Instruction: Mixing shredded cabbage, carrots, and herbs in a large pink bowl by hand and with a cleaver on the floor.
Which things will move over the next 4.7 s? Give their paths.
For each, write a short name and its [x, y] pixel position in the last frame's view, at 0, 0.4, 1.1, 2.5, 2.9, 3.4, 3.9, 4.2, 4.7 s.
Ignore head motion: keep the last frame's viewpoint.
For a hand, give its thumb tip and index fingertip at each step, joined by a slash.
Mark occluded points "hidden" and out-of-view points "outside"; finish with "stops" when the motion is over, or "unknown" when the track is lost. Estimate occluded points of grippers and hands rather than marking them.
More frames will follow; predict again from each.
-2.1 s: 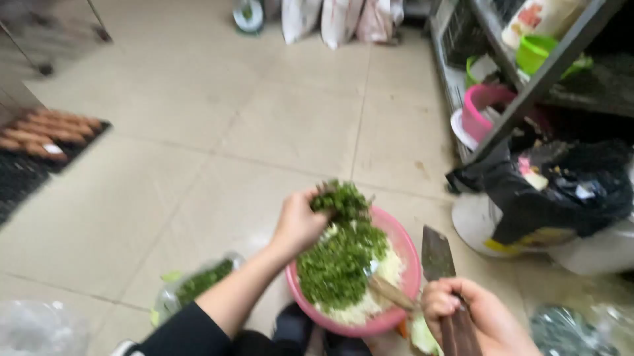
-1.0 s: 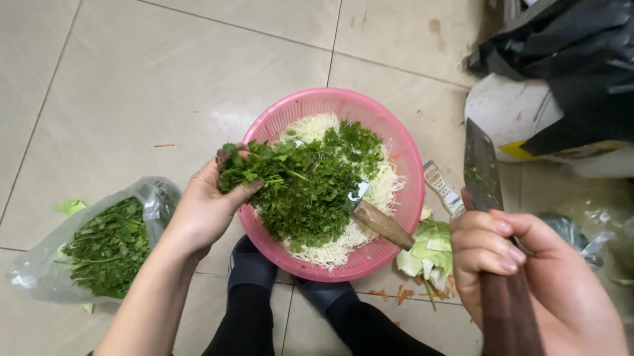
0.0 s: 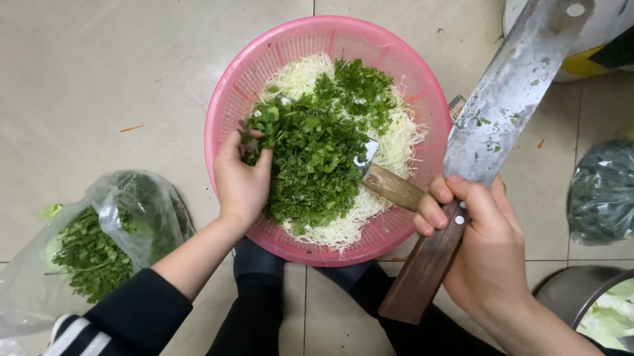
long knife with dark wooden handle: [475, 148] [466, 143] [366, 172] [350, 225] [351, 225] [390, 183] [383, 182] [381, 186] [378, 197]
bunch of green herbs: [289, 140] [295, 146] [297, 157] [303, 167] [286, 173] [214, 130] [292, 146] [294, 143] [224, 107]
left hand: [266, 155]/[262, 137] [303, 167]/[260, 139] [283, 172]/[267, 149] [280, 198]/[276, 181] [264, 193]/[263, 176] [208, 152]/[193, 97] [271, 144]/[279, 137] [263, 140]/[279, 132] [216, 123]/[219, 102]
right hand: [455, 186]/[458, 168] [443, 184]/[445, 168] [376, 225]/[363, 215] [360, 251]/[361, 262] [361, 251]/[355, 257] [397, 218]/[383, 189] [392, 222]/[377, 200] [389, 223]/[378, 203] [383, 226]/[380, 198]

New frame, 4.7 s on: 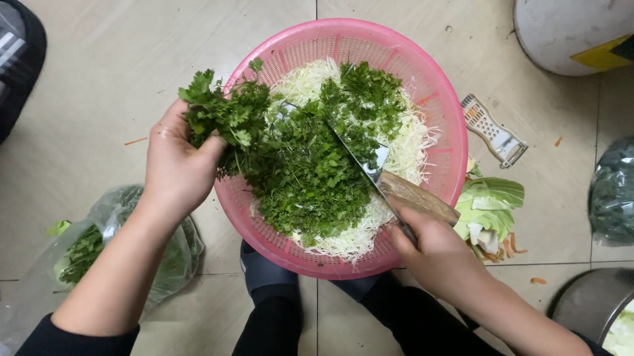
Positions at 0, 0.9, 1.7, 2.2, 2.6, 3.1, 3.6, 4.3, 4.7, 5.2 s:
long knife with dark wooden handle: [387, 203] [388, 203] [387, 205] [389, 201] [367, 213] [370, 231] [386, 219] [381, 203] [365, 210] [375, 207]
bunch of green herbs: [230, 119] [306, 178] [294, 174] [270, 179] [228, 136] [231, 138] [234, 135] [282, 139] [292, 143] [279, 151]
left hand: [222, 134]/[225, 114] [283, 201]/[288, 179] [257, 178]/[260, 175] [242, 177]/[267, 162] [221, 152]/[230, 127] [229, 152]/[233, 125] [234, 147]/[237, 134] [286, 148]/[281, 140] [298, 169]/[296, 156] [277, 170]/[276, 153]
right hand: [394, 233]/[389, 204] [395, 231]/[392, 204] [395, 233]/[390, 203] [397, 232]/[389, 205] [385, 245]/[370, 217] [407, 273]/[379, 242] [401, 257]/[386, 231] [406, 237]/[384, 214] [376, 226]/[365, 229] [387, 220]/[380, 248]

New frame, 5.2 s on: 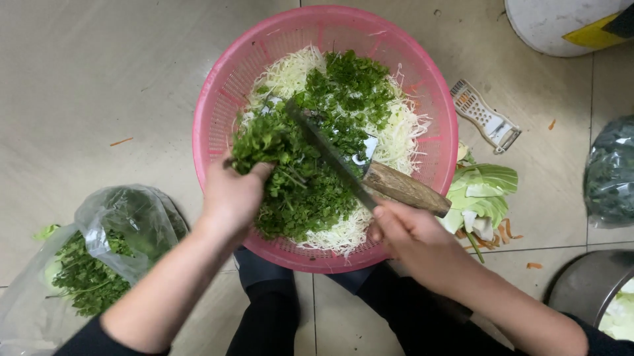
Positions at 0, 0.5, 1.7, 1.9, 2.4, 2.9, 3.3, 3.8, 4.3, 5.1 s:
long knife with dark wooden handle: [367, 200] [399, 168] [371, 194] [358, 199] [355, 197] [357, 196] [406, 170] [397, 176] [384, 192] [366, 192]
bunch of green herbs: [267, 146] [315, 137] [300, 143] [301, 147] [302, 146] [300, 159] [317, 144] [324, 156] [303, 142] [313, 159]
left hand: [266, 166]/[265, 149] [319, 166]/[288, 102] [296, 173]/[289, 149] [290, 167]/[290, 151] [299, 165]/[295, 160] [300, 180]/[293, 161] [324, 158]/[313, 132] [326, 171]/[328, 145] [324, 158]/[280, 102] [315, 171]/[291, 128]
right hand: [379, 212]/[373, 241] [417, 188]/[400, 216] [391, 228]/[375, 199] [388, 240]/[373, 208] [373, 220]/[357, 201] [368, 212]/[354, 197] [423, 195]/[411, 222] [415, 200]/[407, 230] [402, 221]/[382, 199] [391, 230]/[377, 203]

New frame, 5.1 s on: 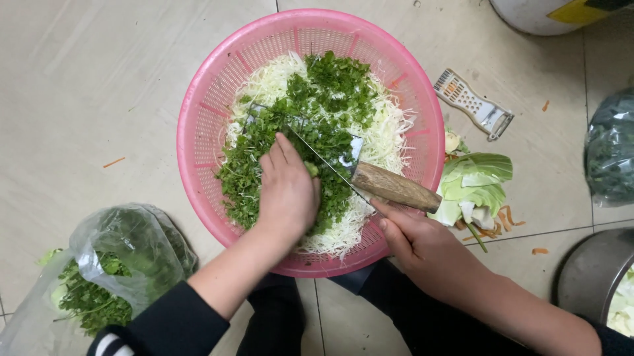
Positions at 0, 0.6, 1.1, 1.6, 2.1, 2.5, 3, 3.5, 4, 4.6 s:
long knife with dark wooden handle: [359, 194] [357, 201] [357, 205] [343, 190] [347, 190] [348, 194] [354, 196] [378, 195] [347, 245] [381, 201]
bunch of green herbs: [305, 163] [298, 160] [296, 158] [294, 159] [293, 160] [294, 162] [278, 155] [238, 144] [217, 135] [294, 155]
left hand: [308, 176]/[280, 134] [287, 175]/[278, 137] [282, 158]/[281, 157] [284, 156]/[285, 154] [282, 160]/[283, 151] [290, 173]/[285, 158] [286, 171]/[270, 155] [246, 151]/[238, 139] [220, 156]/[213, 123] [284, 176]/[275, 138]
right hand: [386, 230]/[371, 203] [387, 235]/[372, 210] [385, 239]/[374, 212] [357, 205]/[342, 188] [359, 205]/[347, 192] [361, 210]/[347, 195] [377, 218]/[357, 209] [387, 210]/[375, 215] [385, 269]/[365, 252] [403, 231]/[379, 204]

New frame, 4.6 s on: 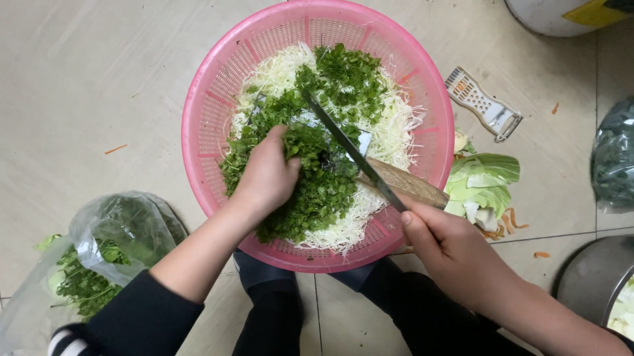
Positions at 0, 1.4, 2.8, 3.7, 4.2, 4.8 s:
long knife with dark wooden handle: [388, 194] [355, 189] [382, 196] [369, 204] [371, 200] [417, 152]
bunch of green herbs: [300, 145] [304, 147] [289, 146] [297, 149] [301, 163] hidden
left hand: [290, 166]/[282, 127] [299, 156]/[299, 156] [287, 154]/[286, 142] [296, 158]/[292, 164] [305, 185]/[286, 153] [319, 149]/[315, 141]
right hand: [409, 224]/[385, 196] [374, 214]/[362, 196] [396, 219]/[381, 198] [390, 231]/[375, 213] [388, 227]/[367, 197] [409, 205]/[398, 176]

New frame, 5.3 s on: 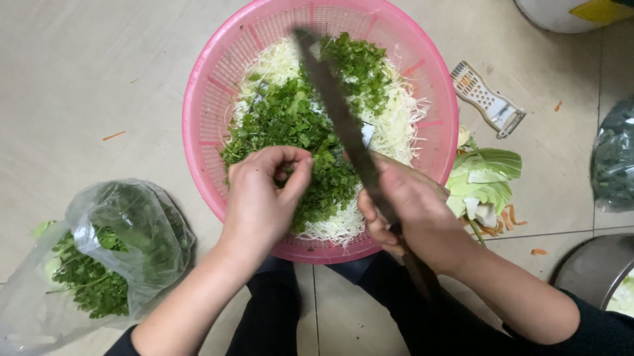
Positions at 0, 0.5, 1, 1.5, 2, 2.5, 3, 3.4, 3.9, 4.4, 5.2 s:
long knife with dark wooden handle: [367, 170] [331, 186] [347, 192] [356, 197] [370, 205] [382, 185] [376, 203] [377, 200] [428, 178] [556, 188] [472, 187]
left hand: [304, 166]/[306, 164] [319, 188]/[314, 182] [308, 201]/[299, 176] [320, 210]/[362, 170] [264, 182]/[294, 129] [274, 193]/[305, 133] [363, 216]/[395, 172] [287, 178]/[354, 134] [229, 146]/[248, 77] [265, 192]/[262, 183] [279, 181]/[283, 172]
right hand: [384, 169]/[345, 151] [346, 204]/[336, 156] [344, 212]/[364, 151] [353, 229]/[373, 146] [375, 241]/[396, 156] [393, 188]/[366, 213] [390, 172]/[366, 220] [393, 172]/[367, 221] [447, 160]/[419, 218] [539, 195]/[574, 178] [474, 198]/[497, 167]

